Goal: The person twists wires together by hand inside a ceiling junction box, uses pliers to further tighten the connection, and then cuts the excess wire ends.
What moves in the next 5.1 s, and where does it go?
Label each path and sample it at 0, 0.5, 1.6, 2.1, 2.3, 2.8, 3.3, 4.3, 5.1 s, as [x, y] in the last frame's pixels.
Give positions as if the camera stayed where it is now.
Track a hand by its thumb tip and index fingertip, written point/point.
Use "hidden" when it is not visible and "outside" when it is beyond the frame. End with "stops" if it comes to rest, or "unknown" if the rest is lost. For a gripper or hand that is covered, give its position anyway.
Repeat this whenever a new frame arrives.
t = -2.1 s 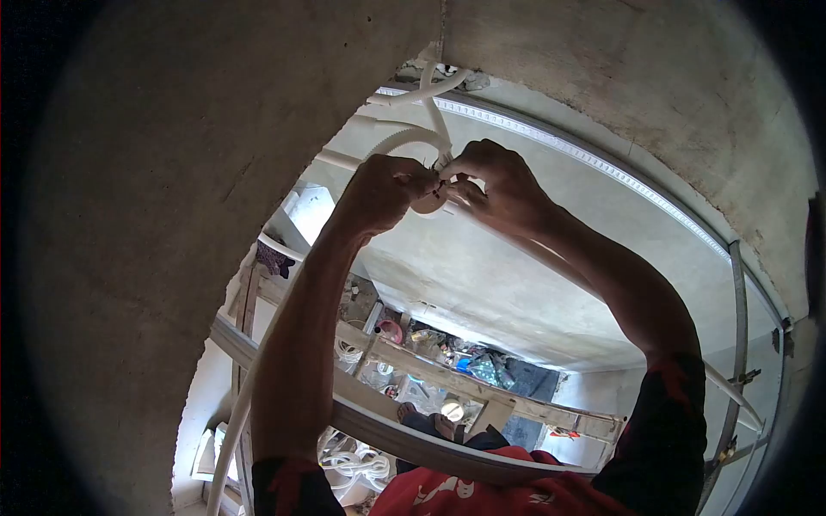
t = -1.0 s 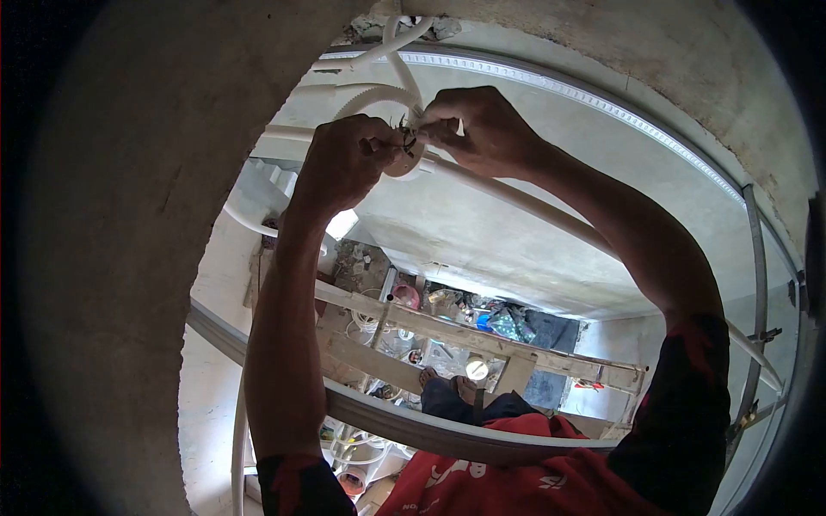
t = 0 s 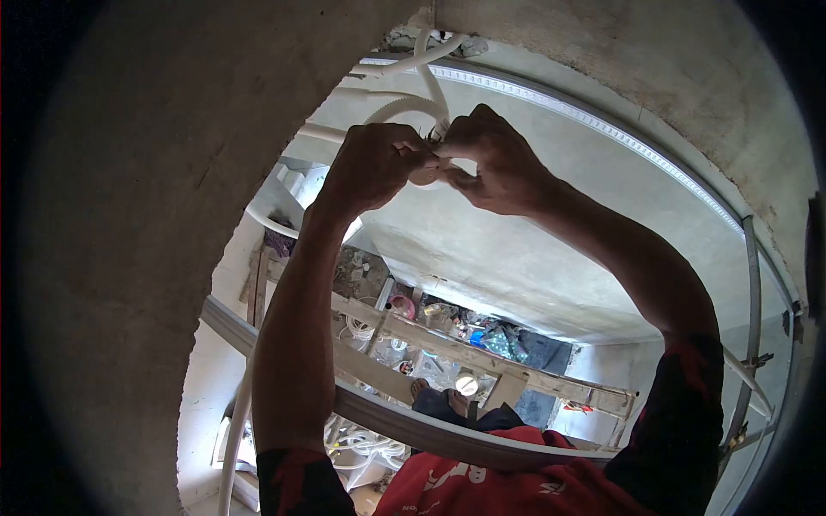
left hand: [434, 153]/[424, 153] [425, 140]/[422, 140] [408, 188]/[421, 171] [414, 144]/[420, 143] [410, 144]/[419, 140] [415, 184]/[411, 176] [438, 155]/[423, 154] [410, 171]/[397, 171] [408, 165]/[398, 161]
right hand: [446, 167]/[440, 157] [443, 164]/[445, 157] [430, 139]/[428, 128] [429, 138]/[438, 127] [429, 135]/[441, 126] [434, 130]/[444, 121] [437, 123]/[443, 118] [452, 151]/[442, 139] [435, 162]/[437, 152]

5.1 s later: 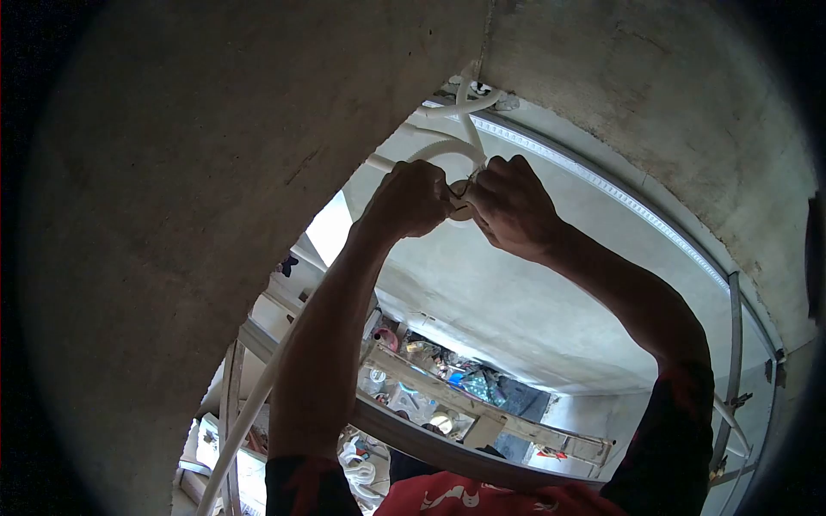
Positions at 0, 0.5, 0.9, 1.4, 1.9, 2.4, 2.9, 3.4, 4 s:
curved white corrugated conduit: [445, 146] [445, 146] [445, 146] [445, 146] [445, 146] [445, 146] [445, 146] [462, 145] [484, 155]
left hand: [447, 205]/[437, 200] [455, 203]/[435, 200] [455, 202]/[439, 201] [451, 212]/[444, 217] [451, 207]/[444, 207] [462, 226]/[449, 210] [468, 218]/[454, 202] [454, 159]/[433, 147] [490, 166]/[487, 166]
right hand: [472, 206]/[476, 198] [480, 205]/[487, 199] [469, 212]/[479, 210] [464, 210]/[477, 217] [458, 205]/[477, 206] [457, 211]/[476, 208] [461, 215]/[471, 211] [470, 204]/[478, 209] [468, 217]/[473, 214]

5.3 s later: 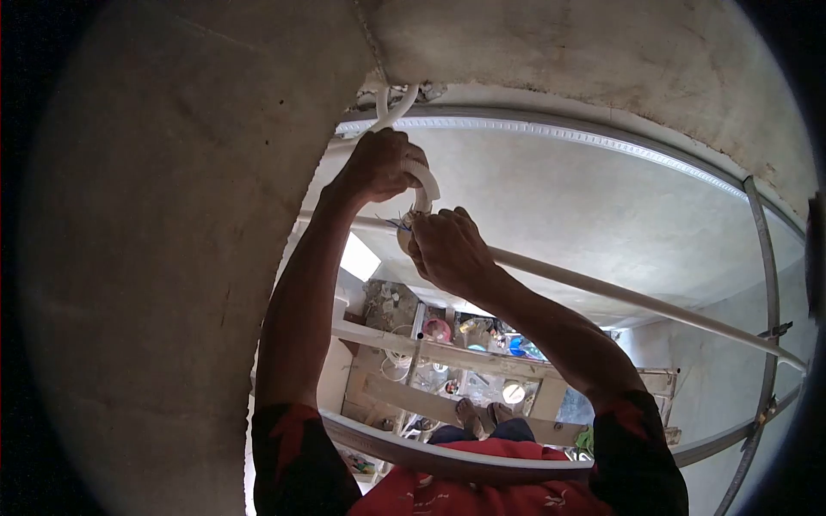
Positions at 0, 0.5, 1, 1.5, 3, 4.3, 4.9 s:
bunch of electrical wires: [408, 224] [404, 232] [403, 220] [410, 206] [423, 221] stops
curved white corrugated conduit: [413, 168] [424, 170] [403, 160] [387, 176] stops
left hand: [414, 187]/[417, 164] [418, 185]/[426, 172] [386, 186]/[408, 152] [401, 211]/[393, 202] [425, 229]/[419, 227] [430, 233]/[422, 228] [401, 228]/[394, 226]
right hand: [418, 243]/[423, 239] [412, 246]/[415, 236] [411, 224]/[422, 222] [417, 199]/[425, 214] [428, 230]/[436, 228] [440, 231]/[446, 228] [437, 219]/[448, 222]

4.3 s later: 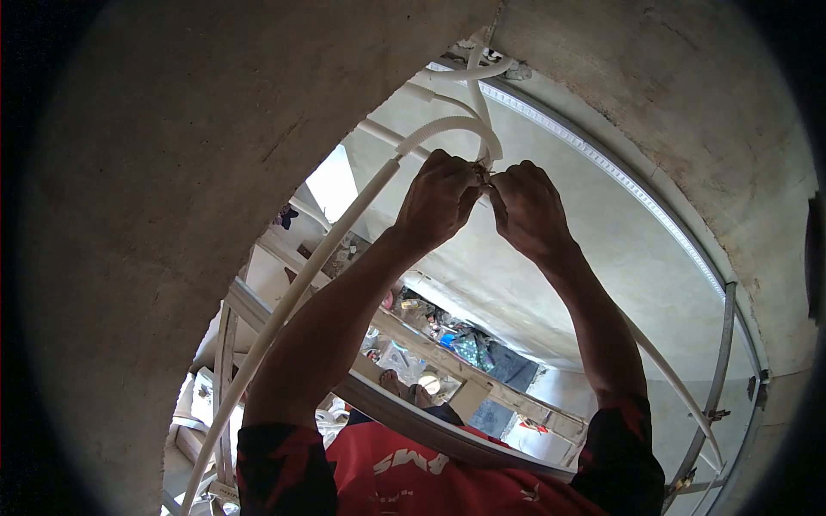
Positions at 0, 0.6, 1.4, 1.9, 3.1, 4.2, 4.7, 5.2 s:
left hand: [482, 185]/[480, 177] [457, 169]/[452, 163] [476, 179]/[479, 175] [481, 178]/[483, 173] stops

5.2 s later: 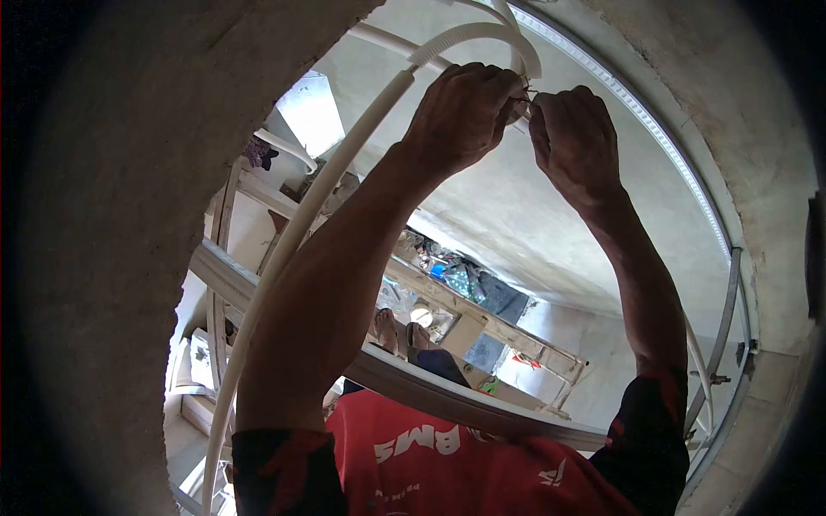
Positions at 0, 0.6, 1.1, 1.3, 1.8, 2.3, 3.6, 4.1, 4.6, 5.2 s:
dark pliers: hidden hidden hidden hidden hidden hidden hidden hidden [731, 280] [583, 334]
left hand: [518, 96]/[520, 88] [520, 91]/[525, 85] [518, 72]/[525, 73] [517, 54]/[522, 54] [649, 113]/[644, 85] [511, 377]/[476, 349] [507, 372]/[492, 363] [478, 441]/[470, 431] [435, 236]/[436, 228] [539, 87]/[539, 77]
right hand: [540, 108]/[541, 104] [540, 111]/[544, 110] [636, 217]/[637, 217] [670, 304]/[671, 297] [651, 400]/[654, 392] [649, 440]/[657, 432] [717, 356]/[717, 361] unknown

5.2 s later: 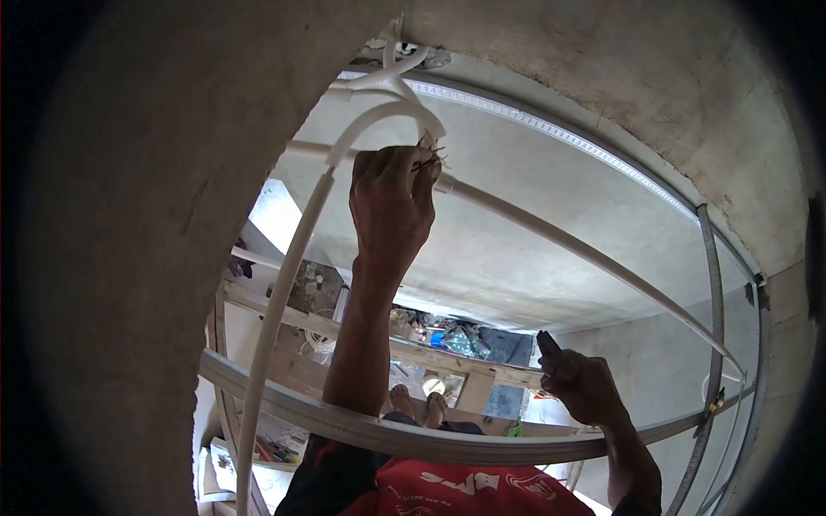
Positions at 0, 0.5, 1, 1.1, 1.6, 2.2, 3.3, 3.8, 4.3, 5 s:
dark pliers: [552, 353] [548, 338] [519, 315] [511, 319] [527, 276] [442, 161] [470, 135] [501, 180] [476, 166] [468, 160]
left hand: [431, 162]/[428, 153] [430, 163]/[432, 157] [423, 166]/[414, 155] [422, 165]/[413, 154] [417, 165]/[414, 154] [413, 165]/[418, 156] [408, 169]/[402, 161] [403, 176]/[407, 166] [404, 175]/[406, 172] [403, 178]/[405, 174]
right hand: [539, 382]/[547, 367] [541, 361]/[548, 338] [507, 342]/[504, 330] [503, 344]/[503, 332] [515, 312]/[529, 305] [453, 175]/[456, 161] [465, 169]/[482, 180] [524, 195]/[532, 180] [487, 173]/[497, 143] [477, 160]/[489, 129]

